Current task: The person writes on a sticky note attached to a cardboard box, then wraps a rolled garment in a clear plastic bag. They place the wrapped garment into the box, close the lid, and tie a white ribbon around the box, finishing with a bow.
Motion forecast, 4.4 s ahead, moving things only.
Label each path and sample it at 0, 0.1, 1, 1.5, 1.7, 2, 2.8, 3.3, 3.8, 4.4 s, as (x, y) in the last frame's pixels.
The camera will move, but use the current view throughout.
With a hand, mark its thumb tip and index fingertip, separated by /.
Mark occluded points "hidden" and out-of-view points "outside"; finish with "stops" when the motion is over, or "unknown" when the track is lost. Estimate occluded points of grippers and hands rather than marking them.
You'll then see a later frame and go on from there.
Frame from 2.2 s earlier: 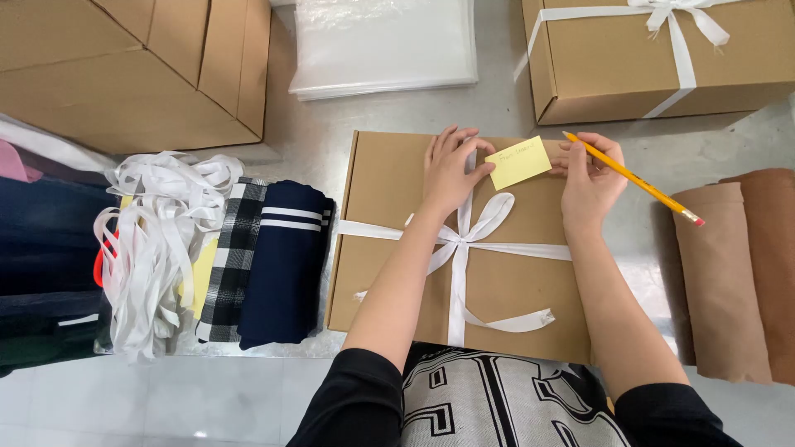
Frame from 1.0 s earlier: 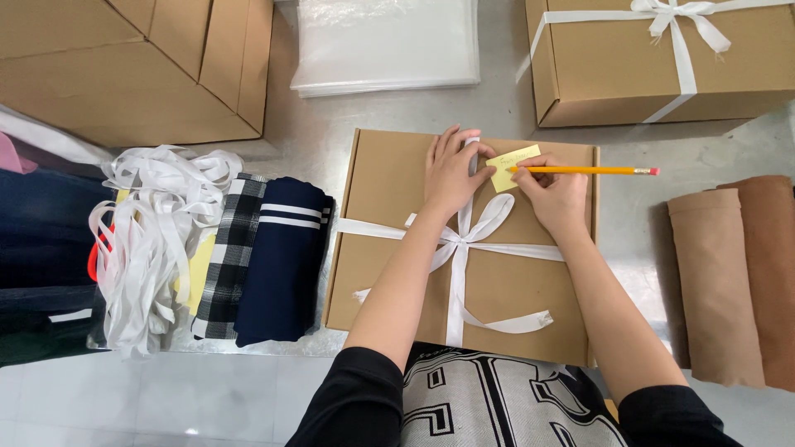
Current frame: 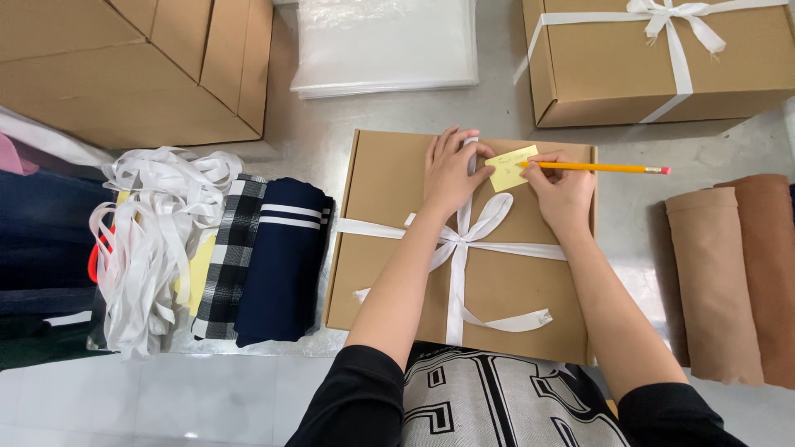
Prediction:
yellow pencil: (594, 166) (594, 168) (602, 165) (606, 165) (608, 166) (610, 162) (614, 164) (619, 166) (554, 213) (506, 227)
left hand: (494, 170)/(489, 158) (494, 171)/(490, 158) (494, 169)/(489, 157) (493, 169)/(488, 158) (493, 169)/(488, 158) (494, 169)/(489, 158) (494, 170)/(489, 158) (496, 169)/(490, 159) (490, 171)/(489, 158) (466, 155)/(474, 133)
right hand: (532, 166)/(531, 162) (531, 164)/(532, 161) (539, 167)/(538, 162) (540, 169)/(541, 163) (541, 167)/(542, 163) (542, 171)/(542, 165) (549, 167)/(549, 165) (554, 167)/(554, 164) (527, 173)/(511, 168) (494, 194)/(493, 180)

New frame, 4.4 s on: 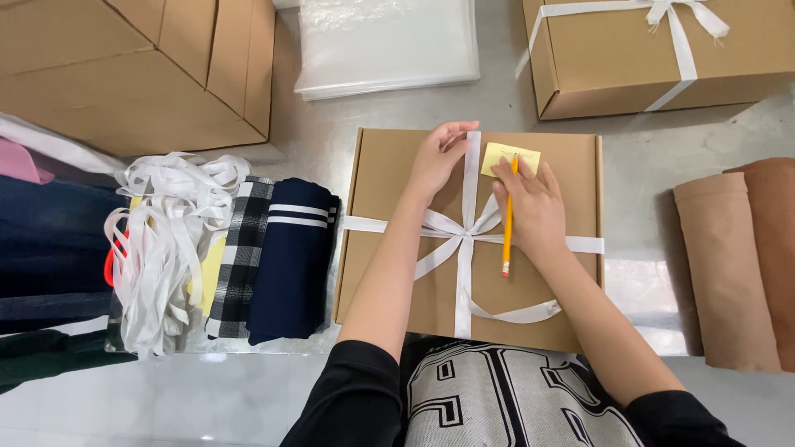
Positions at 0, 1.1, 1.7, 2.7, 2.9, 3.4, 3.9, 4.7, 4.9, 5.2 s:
yellow pencil: (509, 216) (495, 229) (503, 223) (225, 261) (222, 259) (218, 249) (208, 261) stops
yellow sticky note: (511, 163) (501, 171) (493, 177) (467, 181) (467, 181) (467, 181) (467, 181) (480, 175) (482, 164) (476, 135)
cardboard box with white ribbon bow: (468, 236) (468, 236) (468, 236) (468, 236) (468, 236) (468, 236) (468, 236) (463, 230) (468, 219) (465, 200)
left hand: (468, 147)/(475, 124) (473, 157)/(473, 130) (463, 183)/(456, 158) (202, 266)/(199, 264) (200, 262)/(199, 261) (200, 264)/(191, 255) (296, 208)/(290, 188) (345, 237)/(348, 215) (343, 232)/(343, 210) (332, 230)/(342, 203)
right hand: (497, 184)/(496, 171) (486, 200)/(483, 186) (492, 200)/(493, 178) (253, 276)/(229, 223) (251, 277)/(227, 232) (241, 284)/(232, 241) (437, 241)/(454, 209) (586, 331)/(580, 338) (591, 325)/(585, 322) (614, 296)/(612, 300)

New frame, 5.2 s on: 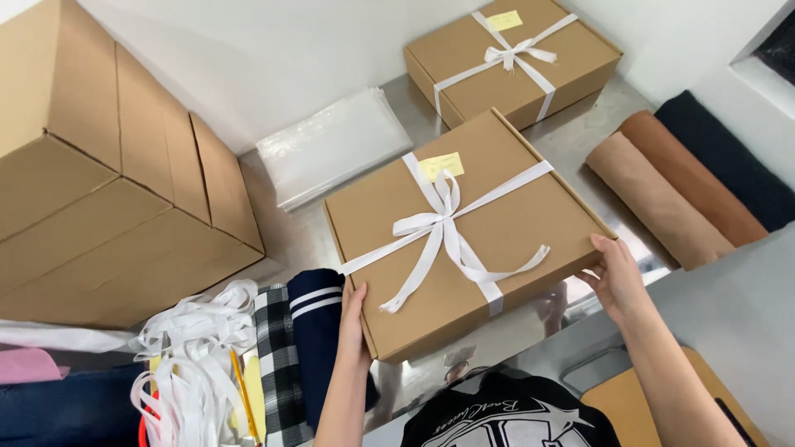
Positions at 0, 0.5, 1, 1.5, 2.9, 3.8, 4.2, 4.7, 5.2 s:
yellow sticky note: (441, 168) (496, 13) outside outside hidden hidden hidden hidden hidden
cardboard box with white ribbon bow: (453, 221) (498, 79) (526, 20) (517, 31) (514, 78) stops
left hand: (364, 284)/(360, 265) (424, 151)/(415, 143) (467, 77)/(452, 78) (478, 82)/(453, 82) (382, 229)/(371, 213) (313, 255)/(298, 244) (303, 223)/(283, 225) (300, 209)/(285, 210) (289, 197)/(302, 212)
right hand: (594, 238)/(596, 244) (658, 71)/(638, 84) outside/(634, 17) outside/(616, 29) (568, 106)/(550, 105) (461, 171)/(448, 171) (414, 169)/(419, 163) (402, 148)/(410, 138) (399, 156)/(406, 157)

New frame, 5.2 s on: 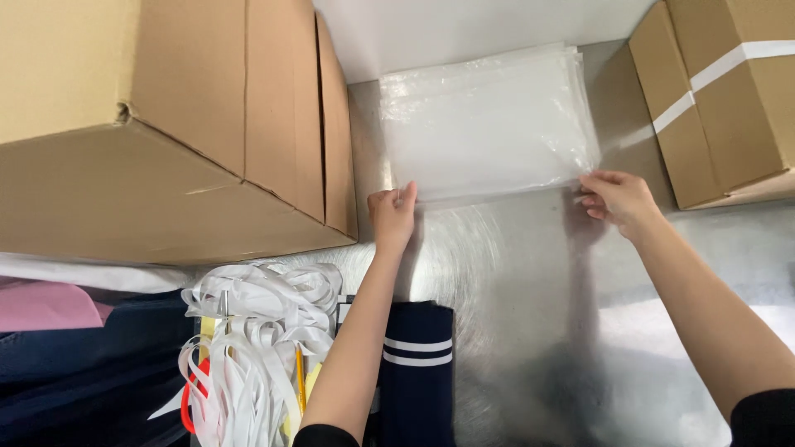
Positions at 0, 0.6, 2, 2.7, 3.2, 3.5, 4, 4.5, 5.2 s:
clear plastic bag: (487, 129) (516, 107) (574, 300) (587, 312) (589, 305) (585, 301) (578, 300) (564, 299) (564, 291)
left hand: (412, 184)/(415, 201) (398, 119)/(424, 88) (509, 395)/(500, 384) (524, 422)/(521, 429) (528, 395)/(524, 421) (522, 399)/(511, 428) (491, 386)/(477, 419) (495, 400)/(478, 427) (499, 406)/(474, 425)
right hand: (581, 178)/(585, 178) (741, 129)/(714, 129) (705, 381)/(732, 367) (533, 432)/outside (539, 407)/(539, 427) (590, 381)/(587, 401) (720, 382)/(714, 397) (703, 366)/(687, 372) (736, 360)/(718, 372)

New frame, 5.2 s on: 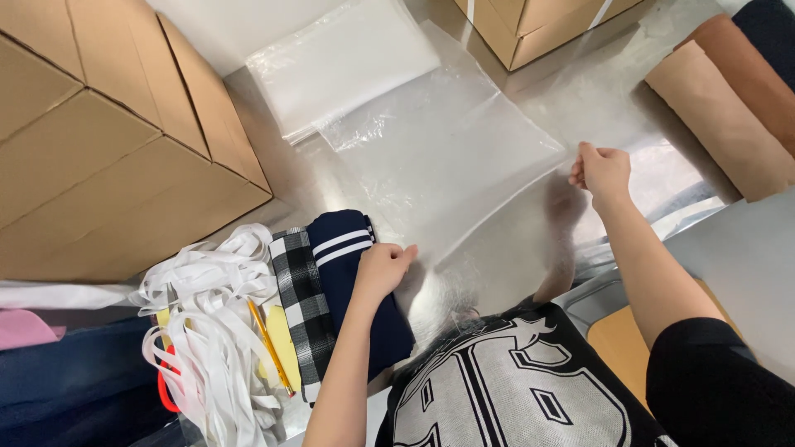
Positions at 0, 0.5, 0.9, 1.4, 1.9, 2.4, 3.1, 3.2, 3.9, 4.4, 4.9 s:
clear plastic bag: (441, 149) (451, 149) (444, 137) (453, 143) (451, 86) (488, 129) (461, 126) (462, 121) (455, 117) (468, 116) (467, 119)
rolled beige garment: (720, 122) (720, 122) (720, 122) (720, 122) (720, 122) (720, 122) (720, 122) (720, 122) (720, 122) (718, 113) (658, 145)
left hand: (418, 249)/(405, 273) (485, 257)/(476, 241) (454, 218)/(452, 221) (450, 216)/(449, 215) (469, 214)/(464, 214) (465, 215)/(461, 217) (465, 208)/(461, 208) (464, 212)/(462, 210) (483, 195)/(484, 189) (472, 178)/(474, 178) (467, 183)/(467, 182)
right hand: (583, 148)/(575, 163) (594, 140)/(591, 158) (541, 169)/(529, 184) (427, 178)/(413, 149) (417, 144)/(409, 69) (643, 136)/(639, 139) (517, 173)/(523, 171) (518, 171)/(521, 163) (574, 141)/(566, 114) (702, 127)/(740, 104) (644, 165)/(670, 145)

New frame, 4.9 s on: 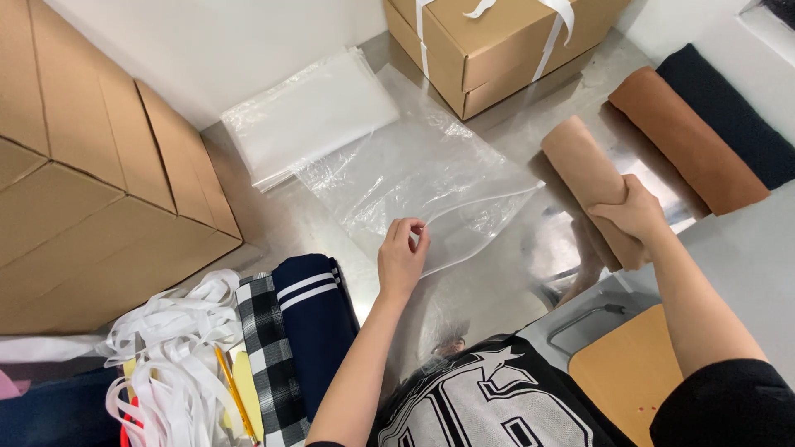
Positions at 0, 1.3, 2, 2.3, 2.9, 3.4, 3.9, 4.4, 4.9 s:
clear plastic bag: (420, 174) (412, 191) (375, 204) (379, 205) (369, 204) (387, 202) (441, 205) (463, 224) (447, 234)
rolled beige garment: (596, 192) (404, 203) (366, 207) (375, 206) (350, 193) (360, 196) (423, 211) (451, 228) (439, 219)
left hand: (424, 232)/(424, 231) (435, 263)/(434, 264) (405, 267)/(404, 268) (414, 269)/(413, 267) (408, 273)/(406, 272) (420, 281)/(420, 281) (444, 311)/(451, 305) (438, 312)/(445, 314) (405, 318)/(404, 314)
right hand: (590, 209)/(613, 189) (416, 221)/(419, 202) (400, 190)/(399, 170) (448, 214)/(447, 193) (428, 186)/(426, 162) (500, 200)/(497, 189) (574, 232)/(568, 229) (497, 292)/(481, 275) (439, 273)/(438, 245)

